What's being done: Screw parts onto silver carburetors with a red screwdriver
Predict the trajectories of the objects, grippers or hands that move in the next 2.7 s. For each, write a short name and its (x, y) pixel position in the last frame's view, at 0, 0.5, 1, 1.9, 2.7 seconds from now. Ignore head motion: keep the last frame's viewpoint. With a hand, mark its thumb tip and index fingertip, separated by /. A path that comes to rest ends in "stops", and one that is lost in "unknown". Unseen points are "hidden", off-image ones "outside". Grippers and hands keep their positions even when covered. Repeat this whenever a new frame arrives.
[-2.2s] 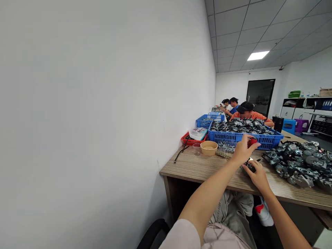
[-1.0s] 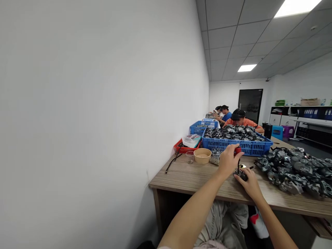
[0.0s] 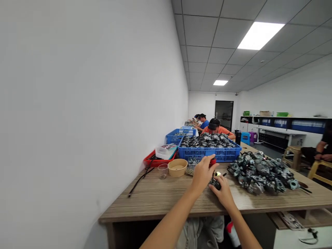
red screwdriver: (213, 163) (211, 162) (189, 181) (189, 139) (198, 145)
left hand: (216, 164)/(215, 155) (213, 163)/(215, 157) (184, 184)/(198, 175) (189, 131)/(191, 138) (201, 140)/(200, 148)

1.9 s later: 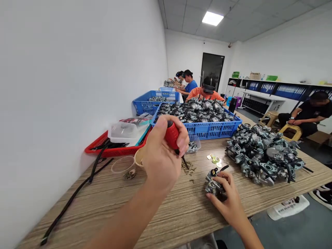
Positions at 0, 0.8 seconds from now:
red screwdriver: (172, 136) (193, 136)
left hand: (169, 109)/(179, 130) (198, 125)/(198, 141)

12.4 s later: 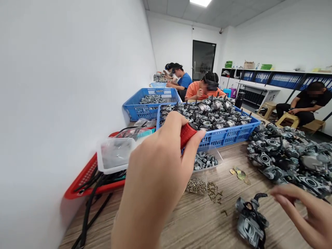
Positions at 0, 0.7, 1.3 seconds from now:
right hand: (268, 192)/(264, 188) (199, 157)/(199, 158) (199, 154)/(199, 155)

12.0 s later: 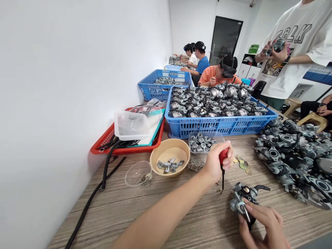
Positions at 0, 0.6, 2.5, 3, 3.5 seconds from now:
red screwdriver: (223, 156) (220, 148) (253, 201) (258, 200) (264, 199)
left hand: (232, 141)/(228, 157) (230, 129)/(223, 156) (287, 189)/(239, 229) unknown

